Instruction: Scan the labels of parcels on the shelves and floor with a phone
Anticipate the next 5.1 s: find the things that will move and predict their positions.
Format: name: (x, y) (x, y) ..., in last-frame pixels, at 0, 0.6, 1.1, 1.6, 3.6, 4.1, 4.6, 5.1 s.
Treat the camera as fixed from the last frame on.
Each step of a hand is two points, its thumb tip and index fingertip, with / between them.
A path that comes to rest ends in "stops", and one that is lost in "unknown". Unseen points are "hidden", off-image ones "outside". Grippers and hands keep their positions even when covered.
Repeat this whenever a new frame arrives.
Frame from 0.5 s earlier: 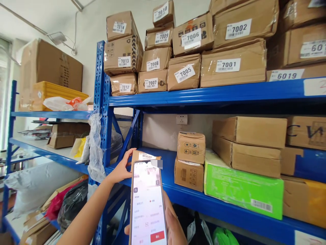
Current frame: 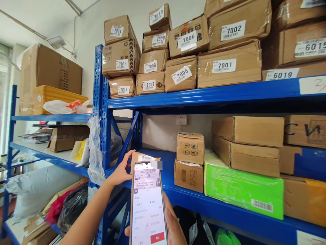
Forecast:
smartphone: (149, 206) (150, 206) (154, 220) (156, 223) hidden outside outside outside
small cardboard box with orange tape: (145, 159) (145, 159) (144, 163) (145, 163) (183, 121) (192, 122) stops
left hand: (140, 172)/(135, 151) (140, 173)/(135, 150) (139, 175)/(134, 150) (139, 174)/(134, 150) (179, 133)/(179, 107) (202, 138)/(193, 111) outside outside
right hand: (170, 202)/(147, 185) (173, 204)/(150, 186) (159, 213)/(152, 195) (158, 242)/(158, 199) unknown

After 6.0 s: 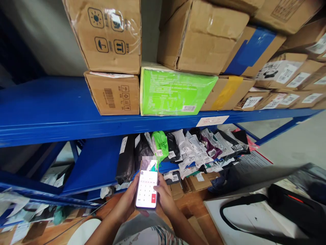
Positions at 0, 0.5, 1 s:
left hand: (141, 176)/(145, 171) (143, 184)/(144, 172) (145, 208)/(141, 172)
right hand: (154, 187)/(152, 173) (156, 196)/(152, 174) (159, 193)/(155, 172)

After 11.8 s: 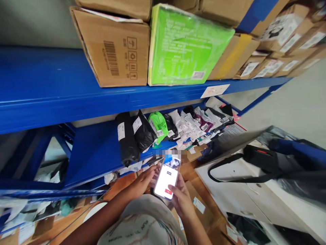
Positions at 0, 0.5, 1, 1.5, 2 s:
smartphone: (168, 177) (161, 179) (156, 176) (156, 170) (157, 169)
right hand: (169, 185)/(173, 171) (162, 177)/(165, 170) (160, 177)/(162, 164) (160, 180)/(161, 160) (161, 172)/(161, 159)

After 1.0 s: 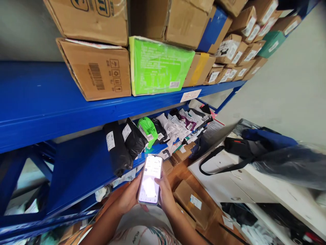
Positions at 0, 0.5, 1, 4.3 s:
smartphone: (151, 179) (150, 173) (150, 172) (157, 215)
right hand: (154, 179)/(155, 167) (154, 182)/(153, 163) (154, 174)/(154, 162) (161, 214)/(158, 208)

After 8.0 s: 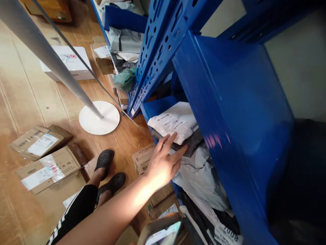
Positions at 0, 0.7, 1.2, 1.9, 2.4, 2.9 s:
smartphone: hidden (162, 205) (161, 154) (166, 144) (167, 143) (163, 147)
white plastic mailer bag: (174, 121) (173, 115) (168, 103) (166, 104) stops
left hand: (177, 158)/(186, 147) (173, 127)/(182, 124) (158, 105)/(163, 101) (158, 105)/(162, 104) stops

